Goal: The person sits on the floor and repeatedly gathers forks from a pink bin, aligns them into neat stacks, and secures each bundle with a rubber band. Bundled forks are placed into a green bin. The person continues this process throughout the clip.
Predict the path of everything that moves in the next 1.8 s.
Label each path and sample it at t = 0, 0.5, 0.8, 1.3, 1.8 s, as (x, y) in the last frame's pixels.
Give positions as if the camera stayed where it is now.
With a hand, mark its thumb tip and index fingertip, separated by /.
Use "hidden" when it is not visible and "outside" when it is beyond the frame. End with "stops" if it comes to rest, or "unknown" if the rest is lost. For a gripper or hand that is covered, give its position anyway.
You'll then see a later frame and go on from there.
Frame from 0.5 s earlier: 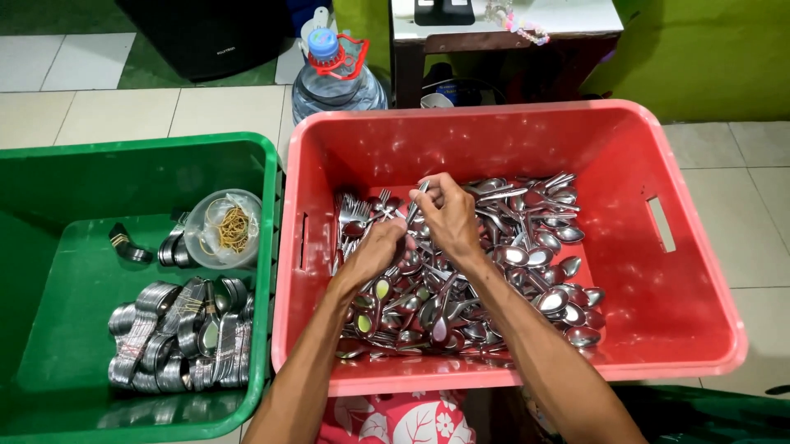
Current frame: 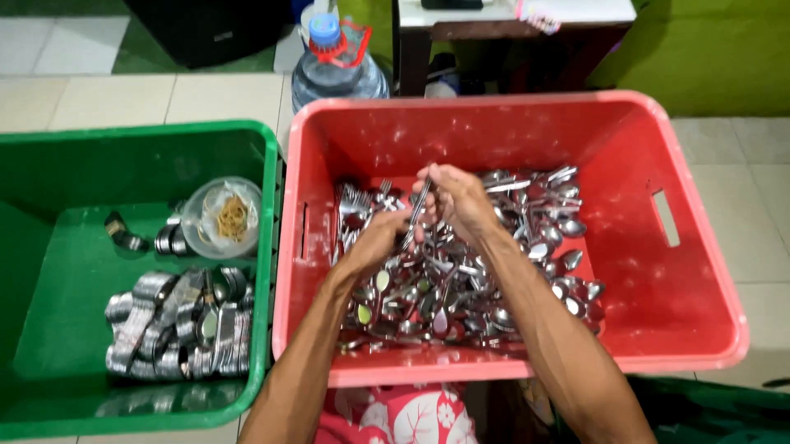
stack of steel cutlery: (415, 216) (377, 196) (380, 193) (376, 195) (404, 205)
left hand: (409, 228)/(428, 224) (389, 201)/(400, 201) (387, 201)/(399, 200) (384, 198)/(395, 199) (396, 213)/(411, 226)
right hand: (434, 163)/(422, 168) (426, 223)/(429, 227) (437, 261)/(438, 258) (440, 206)/(436, 206) (408, 198)/(414, 193)

